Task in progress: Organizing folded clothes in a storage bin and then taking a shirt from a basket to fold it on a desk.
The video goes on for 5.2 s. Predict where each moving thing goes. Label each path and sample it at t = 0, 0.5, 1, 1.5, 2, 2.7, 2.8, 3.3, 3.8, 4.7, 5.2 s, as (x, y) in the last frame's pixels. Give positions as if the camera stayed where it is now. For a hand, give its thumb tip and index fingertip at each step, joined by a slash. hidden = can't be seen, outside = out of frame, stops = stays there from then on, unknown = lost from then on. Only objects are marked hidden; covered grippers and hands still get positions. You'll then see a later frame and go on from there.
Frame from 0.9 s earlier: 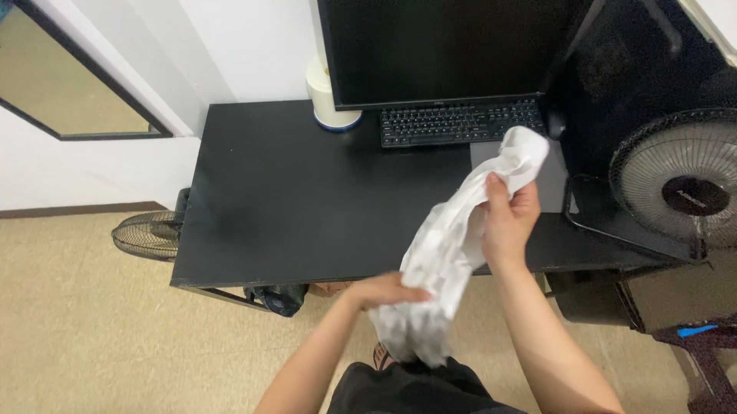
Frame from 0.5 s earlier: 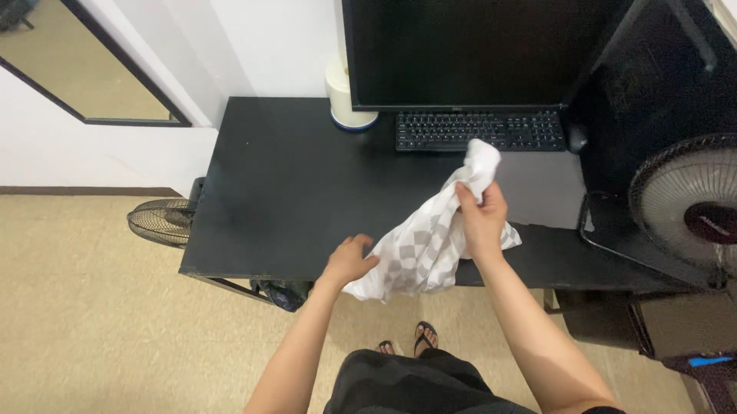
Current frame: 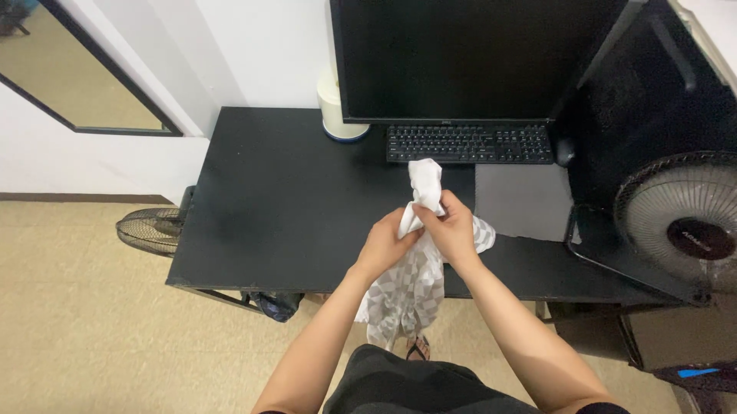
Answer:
white checkered satin shirt: (412, 267) (413, 235) (412, 240) (421, 234) (436, 223) (417, 225) (415, 229) (404, 229) (403, 227) (404, 230) (408, 231)
left hand: (421, 232)/(413, 208) (392, 200)/(388, 198) (379, 197)/(376, 191) (375, 204)/(372, 199) (373, 176)/(370, 177) (368, 162)/(361, 169) (365, 162)/(362, 171) (355, 163)/(348, 164) (365, 195)/(352, 163) (309, 243)/(316, 253) (309, 244)/(310, 245)
right hand: (416, 208)/(421, 202) (465, 192)/(465, 187) (478, 187)/(486, 183) (510, 190)/(520, 188) (558, 148)/(565, 143) (480, 166)/(488, 162) (473, 169)/(478, 170) (458, 160)/(463, 160) (450, 190)/(450, 181) (483, 254)/(476, 246) (489, 235)/(500, 237)

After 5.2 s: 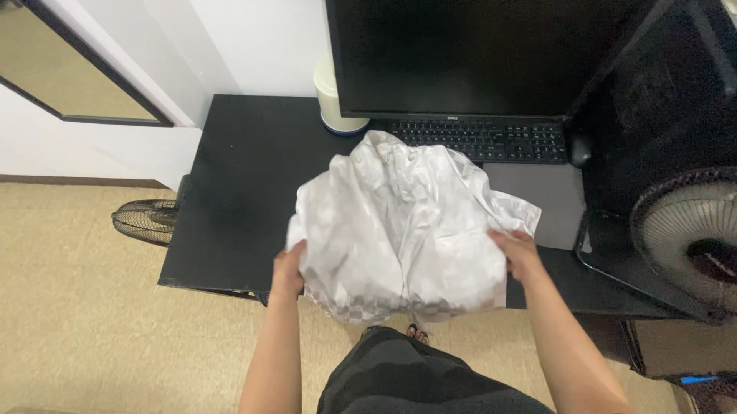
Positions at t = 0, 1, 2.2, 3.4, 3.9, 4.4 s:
white checkered satin shirt: (405, 228) (382, 218) (365, 224) (368, 242) (370, 233) (373, 234)
left hand: (303, 240)/(304, 241) (296, 236)/(296, 226) (387, 228)/(389, 224) (287, 244)/(255, 237) (262, 241)/(258, 239) (278, 242)/(270, 239)
right hand: (488, 232)/(500, 233) (389, 131)/(396, 94) (431, 273)/(417, 260) (430, 327)/(437, 325) (437, 217)/(463, 190) (491, 208)/(498, 205)

